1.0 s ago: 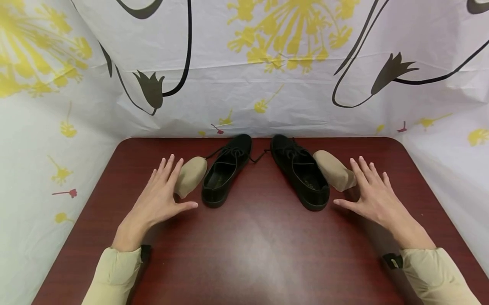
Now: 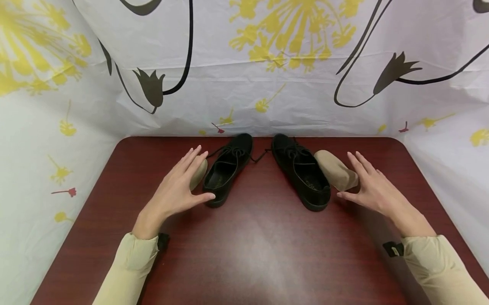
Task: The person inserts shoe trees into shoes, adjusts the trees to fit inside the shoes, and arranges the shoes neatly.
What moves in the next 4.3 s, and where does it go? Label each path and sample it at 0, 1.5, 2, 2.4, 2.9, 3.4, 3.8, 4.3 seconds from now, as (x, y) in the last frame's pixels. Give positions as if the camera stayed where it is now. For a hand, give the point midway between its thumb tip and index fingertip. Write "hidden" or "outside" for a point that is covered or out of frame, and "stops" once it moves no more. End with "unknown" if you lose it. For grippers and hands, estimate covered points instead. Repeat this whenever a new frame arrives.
left hand: (215, 175) (248, 175) (265, 178) (275, 180) (279, 181) (285, 178) (287, 174) (292, 168)

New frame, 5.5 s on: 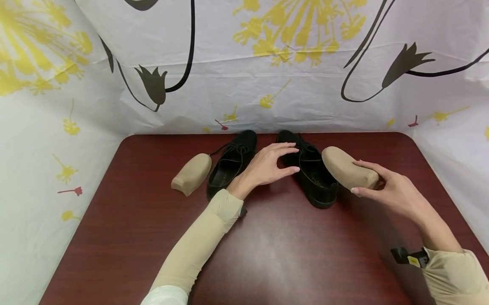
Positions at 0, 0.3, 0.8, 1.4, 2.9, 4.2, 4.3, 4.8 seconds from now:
beige shoe tree: (348, 169) (348, 173) (350, 176) (349, 180) (326, 177) (325, 175) stops
right hand: (359, 176) (359, 180) (361, 183) (361, 188) (340, 175) (337, 178) (337, 177) (333, 174)

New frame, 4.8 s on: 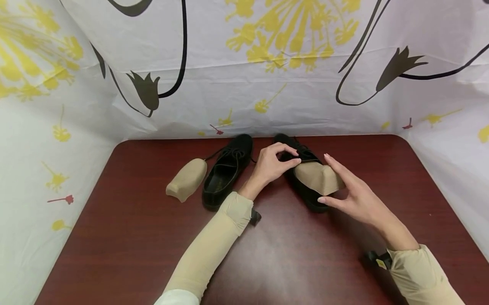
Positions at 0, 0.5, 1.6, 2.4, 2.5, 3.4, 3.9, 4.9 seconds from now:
beige shoe tree: (319, 178) (315, 176) (310, 173) (307, 172) (307, 172) (307, 170) stops
right hand: (329, 178) (326, 174) (322, 169) (318, 166) (318, 166) (316, 161) (315, 159) (312, 156)

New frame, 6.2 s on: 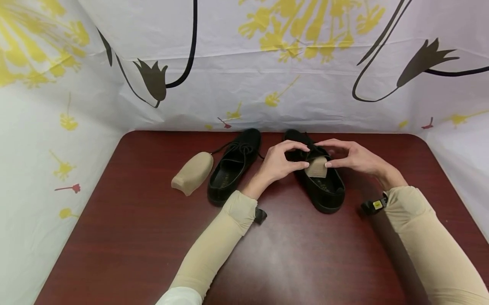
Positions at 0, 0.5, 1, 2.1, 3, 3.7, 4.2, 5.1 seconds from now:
black lace-up shoe: (316, 171) (316, 172) (318, 174) (346, 175) (363, 176) (378, 176) (383, 174) (391, 173)
beige shoe tree: (316, 167) (317, 168) (320, 169) (347, 170) (366, 170) (380, 169) (386, 167) (394, 166)
left hand: (314, 158) (314, 157) (316, 156) (344, 158) (361, 159) (375, 157) (381, 155) (389, 153)
right hand: (325, 154) (326, 155) (328, 157) (358, 156) (376, 157) (390, 158) (396, 155) (404, 154)

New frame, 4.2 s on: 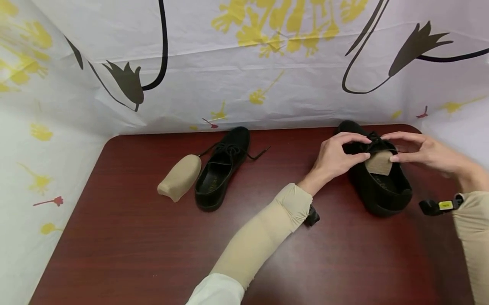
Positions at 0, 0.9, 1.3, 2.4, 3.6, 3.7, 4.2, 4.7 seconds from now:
black lace-up shoe: (377, 169) (385, 168) (388, 167) (389, 167) (381, 169) stops
beige shoe tree: (379, 163) (387, 161) (390, 160) (393, 162) stops
left hand: (374, 149) (382, 147) (387, 147) (388, 149) (374, 144) (373, 142) (357, 141) (348, 146)
right hand: (390, 148) (399, 147) (401, 146) (404, 146) (398, 132) (395, 133) (387, 130) (381, 133)

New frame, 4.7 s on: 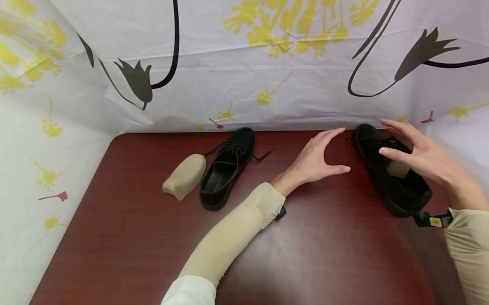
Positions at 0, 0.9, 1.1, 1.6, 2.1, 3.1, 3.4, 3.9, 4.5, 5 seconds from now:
left hand: (353, 149) (337, 155) (333, 158) (324, 160) (313, 160) (295, 167) (287, 165) (277, 163) (267, 165) (250, 167)
right hand: (387, 137) (376, 138) (371, 140) (363, 146) (351, 149) (331, 155) (323, 156) (314, 155) (300, 156) unknown

